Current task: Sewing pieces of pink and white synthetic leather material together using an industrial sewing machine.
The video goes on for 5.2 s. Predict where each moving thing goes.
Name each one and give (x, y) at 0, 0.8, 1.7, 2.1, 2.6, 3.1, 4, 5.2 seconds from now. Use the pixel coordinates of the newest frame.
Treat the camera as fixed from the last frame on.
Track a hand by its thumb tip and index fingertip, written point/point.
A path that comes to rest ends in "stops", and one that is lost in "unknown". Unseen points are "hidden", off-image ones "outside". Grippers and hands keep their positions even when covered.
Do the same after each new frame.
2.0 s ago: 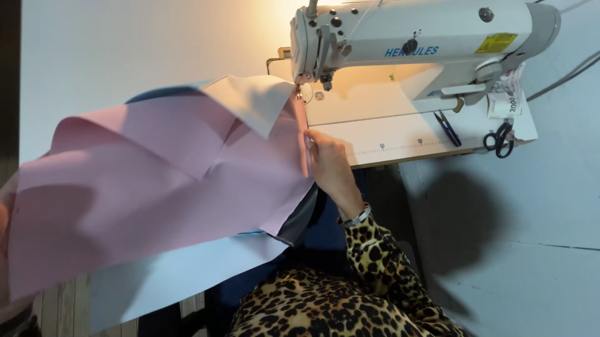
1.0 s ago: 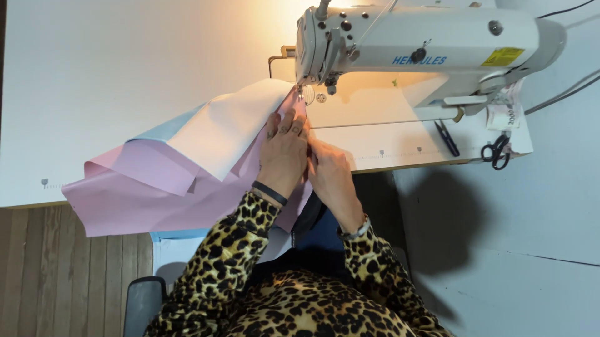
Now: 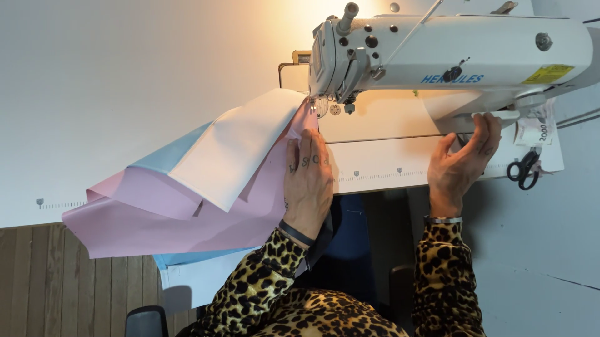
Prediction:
pink, white and blue synthetic leather pieces: (206, 187) (209, 185) (212, 184) (216, 182) (221, 183) (221, 181) (215, 180) (189, 136)
left hand: (323, 165)/(314, 134) (326, 161)/(316, 133) (329, 167)/(319, 135) (331, 168)/(320, 132) (320, 205)/(309, 167) (296, 167)/(287, 162) (298, 225)/(297, 185) (310, 212)/(310, 195)
right hand: (452, 135)/(476, 118) (456, 137)/(477, 118) (463, 138)/(477, 117) (392, 176)/(400, 170) (325, 213)/(321, 212) (312, 211)/(318, 206) (308, 205)/(311, 201) (289, 223)/(299, 189)

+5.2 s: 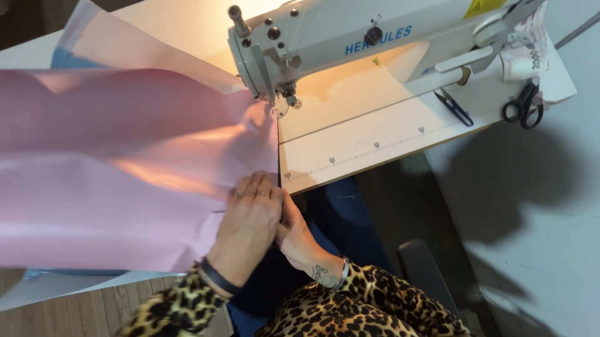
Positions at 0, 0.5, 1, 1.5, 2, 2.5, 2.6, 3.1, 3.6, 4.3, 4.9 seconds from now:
pink, white and blue synthetic leather pieces: (145, 159) (157, 179) (154, 182) (151, 186) (148, 191) (145, 189) (145, 187) (141, 172) (138, 146) (143, 118) (159, 129)
left hand: (272, 205)/(271, 189) (277, 202)/(278, 180) (280, 199)/(278, 187) (283, 200)/(278, 189) (281, 201)/(277, 187) (281, 195)/(277, 186) (281, 194)/(277, 185) (281, 177)/(276, 168) (280, 160)/(275, 152) (279, 144)/(274, 129) (269, 190)/(270, 168)
right hand: (266, 220)/(274, 186) (278, 210)/(270, 202) (278, 210)/(270, 207) (276, 218)/(272, 220) (279, 221)/(277, 222) (279, 216)/(277, 219) (279, 215)/(277, 216) (277, 200)/(274, 198) (277, 186)/(272, 185) (277, 162)/(270, 166) (289, 186)/(285, 186)

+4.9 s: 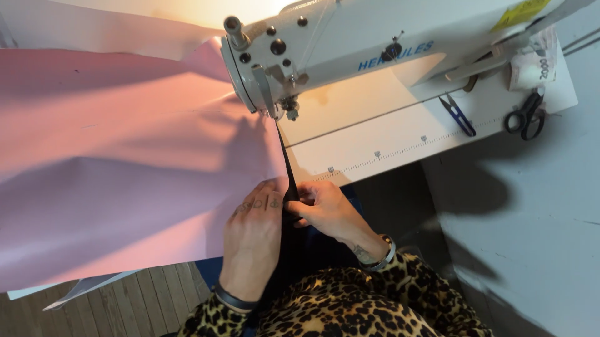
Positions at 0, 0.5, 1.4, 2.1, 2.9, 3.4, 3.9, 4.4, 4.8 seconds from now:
pink, white and blue synthetic leather pieces: (141, 150) (150, 180) (142, 166) (141, 176) (150, 170) (151, 168) (155, 184) (161, 174) (141, 182)
left hand: (271, 216)/(272, 191) (275, 243)/(283, 220) (274, 227)/(277, 200) (281, 224)/(278, 202) (260, 171)/(265, 141) (259, 161)/(267, 136) (281, 180)/(265, 141) (259, 239)/(269, 207) (270, 221)/(281, 190)
right hand: (290, 205)/(285, 203) (307, 224)/(298, 219) (282, 203)/(278, 204) (291, 202)/(289, 209) (285, 183)/(282, 153) (284, 185)/(281, 156) (283, 186)/(273, 155) (287, 184)/(280, 157) (287, 189)/(278, 170)

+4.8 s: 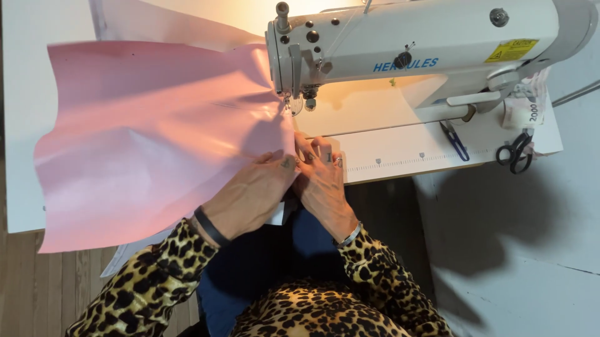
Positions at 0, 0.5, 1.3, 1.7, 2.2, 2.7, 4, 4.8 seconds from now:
pink, white and blue synthetic leather pieces: (169, 136) (166, 137) (165, 133) (161, 138) (166, 142) (168, 144) (185, 147) (180, 143)
left hand: (277, 191)/(292, 164) (279, 192)/(290, 171) (284, 187)/(291, 168) (287, 179)/(287, 163) (280, 156)/(283, 134) (281, 154)/(284, 132) (291, 218)/(294, 176) (294, 175)/(287, 172)
right hand: (295, 175)/(289, 154) (288, 172)/(285, 139) (296, 173)/(289, 143) (300, 177)/(289, 146) (291, 175)/(288, 143) (304, 176)/(289, 148) (305, 176)/(305, 162) (301, 178)/(307, 167)

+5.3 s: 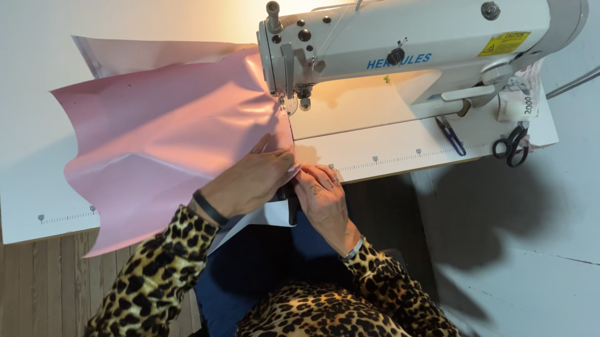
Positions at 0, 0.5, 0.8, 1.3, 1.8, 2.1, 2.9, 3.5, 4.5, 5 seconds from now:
pink, white and blue synthetic leather pieces: (180, 142) (184, 138) (181, 137) (178, 136) (169, 136) (174, 143) (176, 148) (180, 148) (177, 137) (172, 129)
left hand: (296, 170)/(284, 170) (300, 162)/(285, 166) (300, 160)/(284, 165) (300, 166)/(291, 162) (294, 173)/(291, 169) (271, 143)/(276, 127) (272, 145)/(277, 120) (270, 145)/(277, 120) (263, 123)/(272, 108) (264, 124)/(269, 109)
right hand: (296, 181)/(298, 169) (296, 180)/(299, 167) (296, 181)/(297, 170) (316, 150)/(307, 136) (298, 157)/(286, 135) (305, 155)/(286, 134) (305, 154)/(283, 135) (301, 151)/(282, 131) (299, 144)/(279, 125) (299, 150)/(278, 124)

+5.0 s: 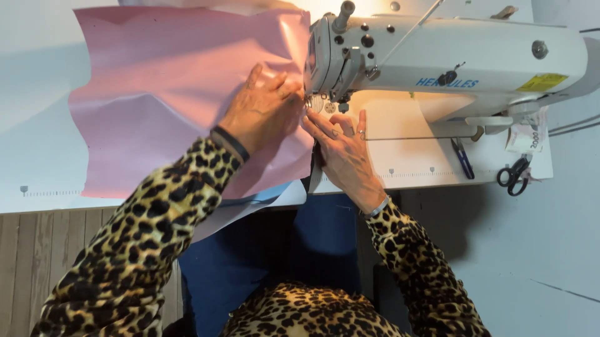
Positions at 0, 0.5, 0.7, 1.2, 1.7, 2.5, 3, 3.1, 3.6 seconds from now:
pink, white and blue synthetic leather pieces: (192, 105) (197, 105) (194, 106) (193, 111) (191, 104) (211, 92) (213, 99) (210, 97) (211, 102)
left hand: (291, 117)/(298, 102) (297, 172)/(299, 154) (288, 167)/(296, 156) (285, 156)/(292, 148) (278, 148)/(281, 141) (288, 165)/(300, 158) (289, 171)/(308, 160) (288, 177)/(307, 166) (64, 138)/(78, 136)
right hand: (320, 149)/(305, 119) (318, 142)/(306, 116) (318, 138)/(306, 116) (328, 142)/(323, 120) (323, 166)/(318, 154) (307, 181)/(305, 162) (318, 185)/(315, 170) (317, 188)/(315, 174) (322, 188)/(319, 179)

